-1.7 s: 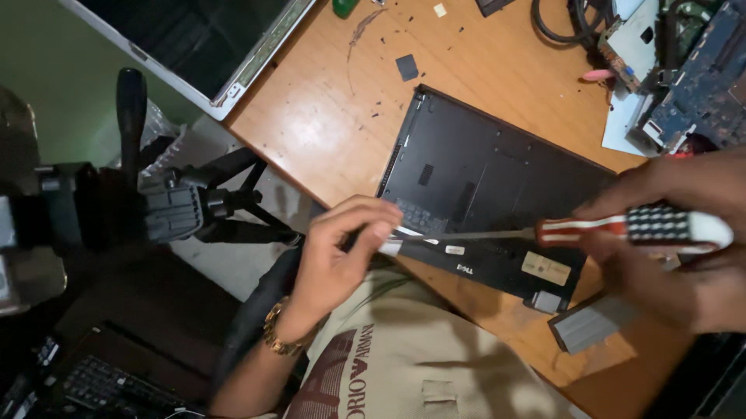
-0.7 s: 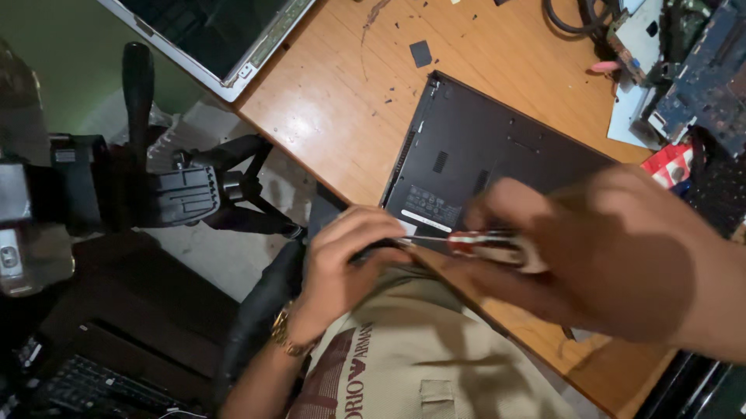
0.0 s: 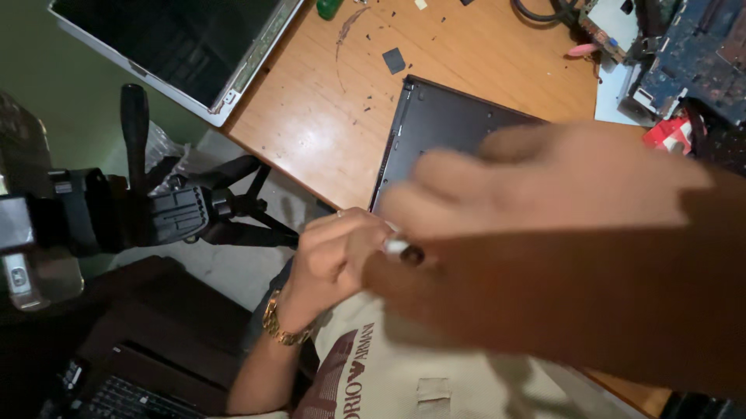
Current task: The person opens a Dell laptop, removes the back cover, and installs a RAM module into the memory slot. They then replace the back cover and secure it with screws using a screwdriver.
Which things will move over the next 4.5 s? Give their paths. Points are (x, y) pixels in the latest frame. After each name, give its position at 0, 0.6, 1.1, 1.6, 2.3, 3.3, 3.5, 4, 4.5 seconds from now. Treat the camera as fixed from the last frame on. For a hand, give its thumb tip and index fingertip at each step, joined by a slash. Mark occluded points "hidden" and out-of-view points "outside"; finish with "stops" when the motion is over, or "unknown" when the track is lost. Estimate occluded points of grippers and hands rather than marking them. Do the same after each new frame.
stars-and-stripes screwdriver: (402, 249) hidden hidden hidden hidden (508, 202) (610, 210) (635, 307) (693, 302)
left hand: (382, 247)/(388, 236) (381, 240)/(387, 225) (385, 242)/(387, 232) (382, 238)/(381, 238) (355, 229)/(355, 223) (379, 242)/(363, 250) (354, 179)/(348, 175) (377, 93)/(369, 95) (506, 216)/(510, 222)
right hand: (440, 319)/(439, 243) (427, 289)/(458, 225) (451, 295)/(498, 232) (465, 301)/(448, 255) (461, 260)/(446, 224) (535, 224)/(560, 199) (638, 243)/(630, 195) (698, 350)/(698, 309) outside

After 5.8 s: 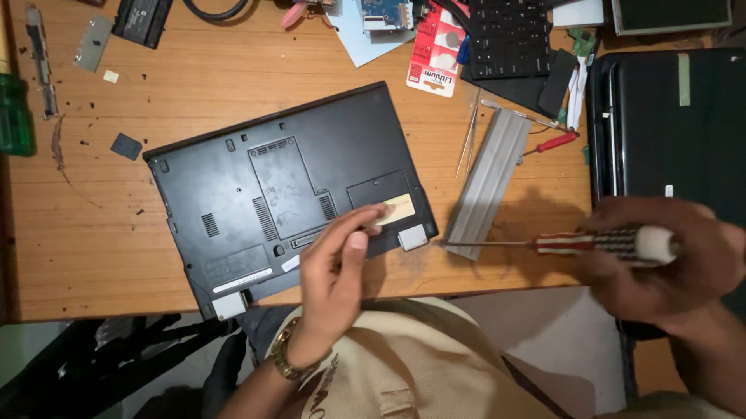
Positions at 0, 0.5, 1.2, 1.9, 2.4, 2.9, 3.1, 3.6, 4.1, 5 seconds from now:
stars-and-stripes screwdriver: (554, 244) (534, 248) (498, 244) (487, 246) (497, 240) (485, 245) (493, 252) (496, 238) (489, 256) (517, 239)
left hand: (363, 231)/(377, 210) (344, 237)/(346, 214) (424, 245)/(454, 236) (442, 254)/(455, 238) (458, 249)/(469, 237) (449, 248)/(475, 236) (424, 239)/(464, 234) (446, 252)/(491, 233) (236, 273)/(238, 255) (80, 244)/(77, 237)
right hand: (595, 236)/(601, 210) (553, 251)/(575, 219) (525, 297)/(530, 218) (534, 296)/(531, 242) (531, 294)/(537, 223) (528, 293)/(505, 228) (531, 294)/(542, 248) (585, 298)/(522, 258) (539, 299)/(524, 251) (530, 253)/(541, 229)

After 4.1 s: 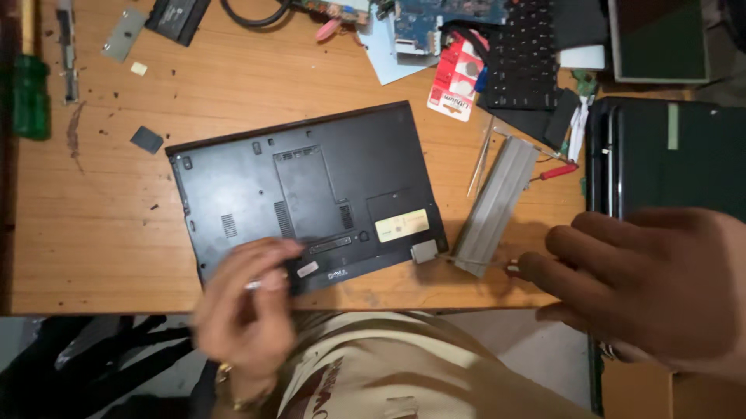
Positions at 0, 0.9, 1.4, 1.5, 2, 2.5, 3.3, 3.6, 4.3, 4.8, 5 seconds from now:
stars-and-stripes screwdriver: (511, 268) (529, 257) (523, 281) (523, 281) (511, 285) (549, 257) (464, 328) (466, 329) (525, 312) (523, 325) (515, 316)
black Dell laptop: (308, 200) (308, 200) (308, 200) (308, 200) (308, 200) (308, 200) (308, 200) (308, 200) (331, 204) (339, 191) (340, 191)
left hand: (270, 265)/(275, 247) (112, 227)/(109, 220) (100, 170)/(99, 167) (107, 164)/(105, 161) (168, 152)/(164, 158) (220, 271)/(225, 269) (324, 303)/(332, 297) (342, 296)/(347, 301) (399, 263)/(387, 217) (411, 232)/(408, 183) unknown
right hand: (557, 312)/(545, 264) (542, 271)/(553, 249) (541, 297)/(543, 271) (540, 291)/(543, 267) (540, 279)/(546, 260) (539, 276)/(541, 253) (495, 350)/(491, 324) (501, 355)/(495, 328) (564, 339)/(542, 313) (538, 349)/(534, 332) (533, 339)/(529, 321)

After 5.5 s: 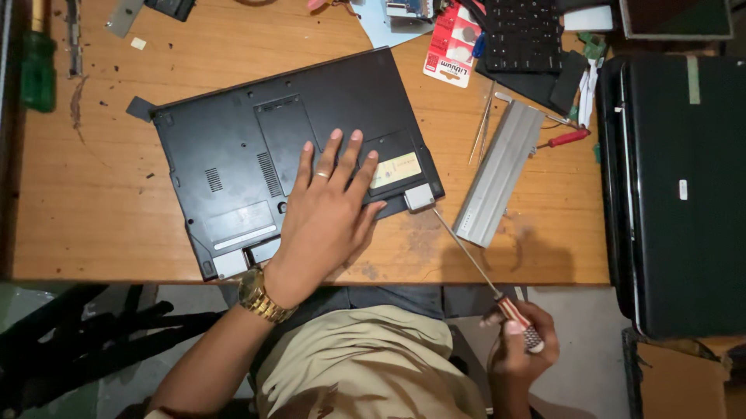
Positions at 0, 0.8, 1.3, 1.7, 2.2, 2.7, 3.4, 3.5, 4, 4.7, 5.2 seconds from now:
stars-and-stripes screwdriver: (498, 296) (476, 289) (492, 284) (493, 283) (488, 286) (482, 293) (482, 293) (480, 292) (479, 289) (473, 287) (470, 283)
left hand: (380, 204)/(372, 154) (378, 201)/(369, 151) (375, 202)/(365, 151) (373, 201)/(364, 150) (373, 201)/(364, 150) (374, 202)/(364, 152) (377, 202)/(366, 152) (376, 202)/(365, 152) (375, 200)/(365, 149) (377, 198)/(367, 146) (400, 229)/(393, 184)
right hand: (515, 320)/(521, 303) (498, 324)/(494, 315) (528, 318)/(509, 312) (528, 305)/(504, 307) (522, 321)/(507, 309) (518, 316)/(492, 313) (516, 315)/(489, 315) (517, 315)/(487, 310) (509, 330)/(489, 324) (508, 312)/(479, 312) (496, 322)/(485, 308)

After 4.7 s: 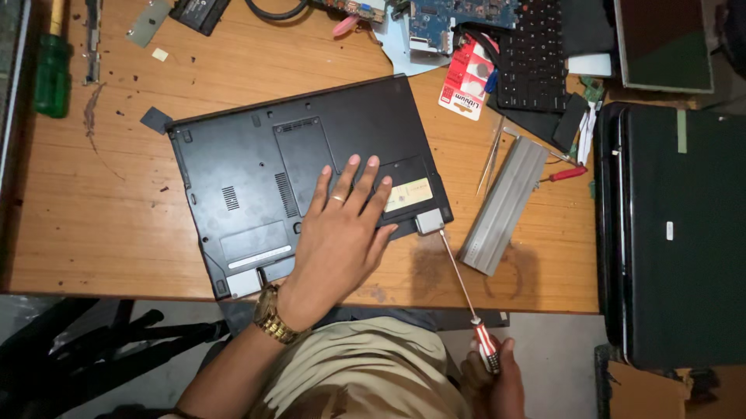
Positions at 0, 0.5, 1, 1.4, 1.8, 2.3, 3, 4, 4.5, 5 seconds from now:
stars-and-stripes screwdriver: (474, 318) (471, 313) (477, 309) (470, 312) (478, 309) (473, 312) (476, 310) (533, 285) (335, 122) (172, 111)
left hand: (392, 228)/(386, 179) (412, 259)/(407, 216) (429, 316)/(431, 264) (426, 315)/(433, 257) (415, 283)/(413, 225) (424, 276)/(418, 221) (432, 276)/(420, 214) (353, 291)/(337, 269) (220, 336)/(151, 317) (200, 339)/(146, 325)
right hand: (509, 344)/(480, 343) (497, 354)/(485, 339) (509, 351)/(483, 347) (489, 350)/(475, 336) (510, 340)/(483, 338) (507, 333)/(476, 334) (486, 345)/(491, 334) (562, 292)/(552, 277) (373, 136)/(380, 112) (207, 114)/(198, 86)

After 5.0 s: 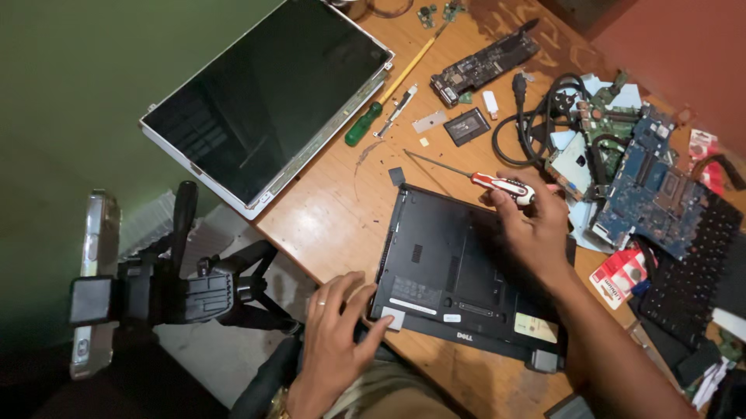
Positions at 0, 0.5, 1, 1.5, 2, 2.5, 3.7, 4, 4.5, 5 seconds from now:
stars-and-stripes screwdriver: (473, 177) (520, 242) (551, 280) (558, 295) (566, 270) (493, 211) (503, 215) (555, 221) (719, 345) (560, 306)
black Dell laptop: (473, 275) (473, 275) (473, 275) (473, 275) (473, 275) (473, 275) (475, 286) (488, 289) (526, 246) (506, 245)
left hand: (389, 318)/(373, 284) (380, 266)/(374, 236) (403, 268)/(406, 257) (410, 276)/(413, 267) (422, 295)/(408, 255) (387, 331)/(360, 293) (378, 344)/(393, 330) (395, 338)/(402, 317) (412, 224)/(413, 183) (416, 232)/(412, 193)
right hand: (496, 191)/(500, 174) (586, 244)/(562, 234) (629, 290)/(593, 275) (638, 318)/(604, 289) (583, 286)/(567, 266) (487, 229)/(487, 218) (508, 230)/(500, 221) (539, 222)/(532, 211) (726, 388)/(722, 352) (545, 318)/(556, 277)

